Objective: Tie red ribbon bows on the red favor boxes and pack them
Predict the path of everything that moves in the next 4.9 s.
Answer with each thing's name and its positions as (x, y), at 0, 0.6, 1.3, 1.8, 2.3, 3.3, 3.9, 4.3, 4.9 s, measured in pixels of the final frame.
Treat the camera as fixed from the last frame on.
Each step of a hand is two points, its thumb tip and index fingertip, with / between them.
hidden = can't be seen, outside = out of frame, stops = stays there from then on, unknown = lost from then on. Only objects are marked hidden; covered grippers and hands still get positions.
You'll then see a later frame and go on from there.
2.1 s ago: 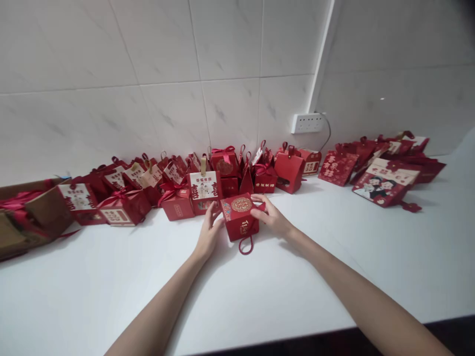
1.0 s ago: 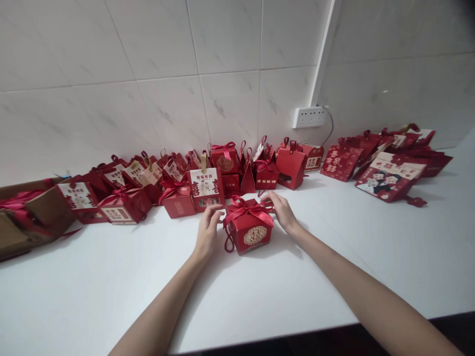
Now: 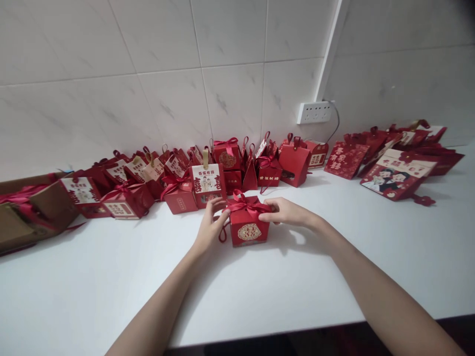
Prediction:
red favor box with gold emblem and cord loop: (249, 223) (243, 221) (244, 220) (246, 221) (250, 219) (245, 224) (249, 235) stops
red satin ribbon: (247, 207) (243, 206) (243, 206) (241, 200) (246, 199) (241, 203) (248, 219) (253, 227) (249, 219)
left hand: (229, 209)/(224, 201) (226, 206)/(223, 212) (226, 211)/(220, 218) (189, 201)/(188, 204) (178, 202)/(178, 203) (236, 214)/(231, 203) (246, 225)/(248, 218) (246, 220)/(250, 227) (247, 208)/(244, 217)
right hand: (256, 217)/(266, 217) (256, 225)/(267, 230) (249, 214)/(259, 230) (303, 174)/(312, 186) (321, 169)/(327, 177) (255, 202)/(251, 200) (251, 220)/(249, 223) (254, 222)/(253, 225) (253, 217)/(251, 218)

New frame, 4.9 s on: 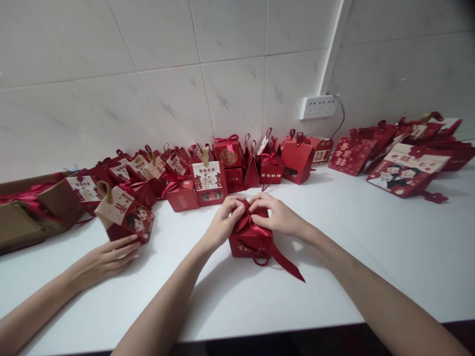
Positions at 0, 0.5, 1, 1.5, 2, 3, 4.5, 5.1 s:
red satin ribbon: (249, 217) (250, 205) (246, 211) (229, 168) (233, 155) (242, 170) (242, 166) (247, 203)
left hand: (246, 205)/(244, 214) (228, 195)/(229, 199) (194, 181)/(196, 186) (209, 137)/(216, 141) (225, 128)/(234, 141) (244, 143)/(237, 176) (227, 155)/(244, 147) (190, 175)/(195, 180)
right hand: (253, 214)/(251, 215) (267, 202)/(263, 200) (289, 177)/(289, 180) (227, 159)/(226, 170) (246, 142)/(244, 153) (238, 158)/(250, 160) (240, 153)/(238, 157) (304, 194)/(316, 198)

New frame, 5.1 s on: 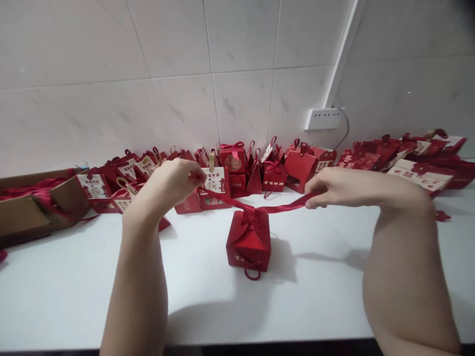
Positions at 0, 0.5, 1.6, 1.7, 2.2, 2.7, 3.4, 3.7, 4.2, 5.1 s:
red satin ribbon: (251, 211) (250, 221) (254, 228) (253, 228) (255, 231) (253, 231) (256, 182) (253, 181) (255, 227) (251, 235)
left hand: (197, 180)/(202, 185) (244, 226)/(236, 220) (227, 229)/(216, 234) (226, 231)/(213, 233) (224, 239)/(217, 243) (227, 235)/(217, 243) (240, 165)/(256, 158) (245, 165)/(254, 155) (221, 190)/(206, 200) (235, 236)/(219, 242)
right hand: (307, 205)/(318, 210) (266, 220)/(260, 212) (299, 252)/(307, 249) (301, 251)/(310, 247) (301, 252)/(301, 252) (290, 247)/(295, 252) (284, 166)/(261, 160) (269, 154)/(252, 147) (362, 242)/(355, 252) (278, 253)/(276, 242)

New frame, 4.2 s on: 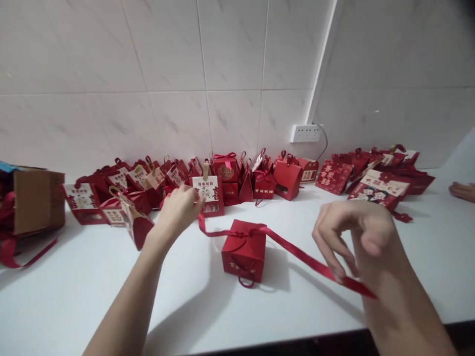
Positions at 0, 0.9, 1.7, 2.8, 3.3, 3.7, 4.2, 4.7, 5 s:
red favor box with gold emblem and cord loop: (244, 251) (245, 253) (246, 252) (245, 254) (258, 254) (259, 256) stops
red satin ribbon: (248, 231) (245, 240) (245, 239) (245, 241) (251, 238) (248, 234) (247, 231) (250, 228) (252, 226)
left hand: (217, 198)/(201, 208) (229, 242)/(214, 249) (225, 241)/(214, 252) (223, 247)/(212, 254) (239, 246)/(226, 255) (241, 238)/(230, 244) (234, 240)/(240, 238) (251, 226)/(239, 231) (257, 222)/(242, 228)
right hand: (333, 237)/(331, 248) (270, 256)/(268, 247) (266, 245)/(271, 248) (270, 246)/(277, 248) (259, 228)/(256, 230) (254, 229)/(247, 228) (252, 231)/(252, 224) (252, 230)/(248, 225) (253, 231)/(249, 226)

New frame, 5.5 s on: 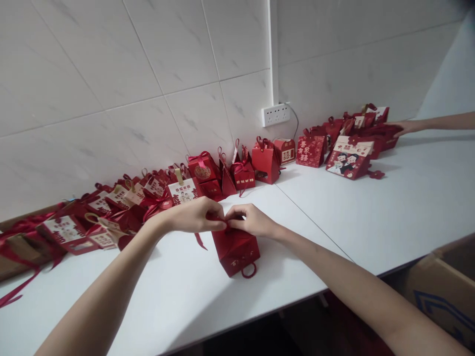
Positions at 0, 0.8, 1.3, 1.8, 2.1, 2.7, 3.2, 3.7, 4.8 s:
left hand: (225, 223)/(216, 228) (226, 209)/(224, 210) (226, 219)/(226, 222) (227, 231)/(230, 232) (216, 218)/(224, 213) (223, 224)/(225, 225) (226, 231)/(224, 229) (225, 223)/(224, 230) (235, 228)/(226, 229)
right hand: (227, 224)/(224, 223) (227, 222)/(225, 221) (229, 223)/(226, 223) (230, 222)/(229, 222) (229, 223)/(226, 222) (226, 226)/(225, 225) (228, 225)/(231, 217) stops

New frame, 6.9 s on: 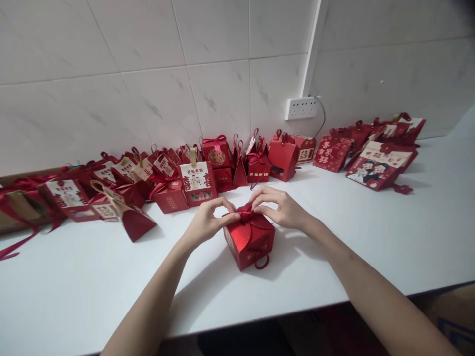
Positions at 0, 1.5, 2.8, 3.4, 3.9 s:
red favor box with gold emblem and cord loop: (249, 240) (249, 239) (305, 309) (306, 300) (314, 298)
red satin ribbon: (246, 213) (244, 222) (303, 289) (307, 275) (312, 275)
left hand: (240, 214)/(232, 217) (227, 226)/(227, 237) (279, 267)/(265, 282) (280, 263)/(270, 275) (284, 266)/(278, 281)
right hand: (254, 208)/(254, 214) (257, 213)/(262, 219) (366, 331)/(351, 309) (328, 240)/(321, 244) (366, 261)/(367, 287)

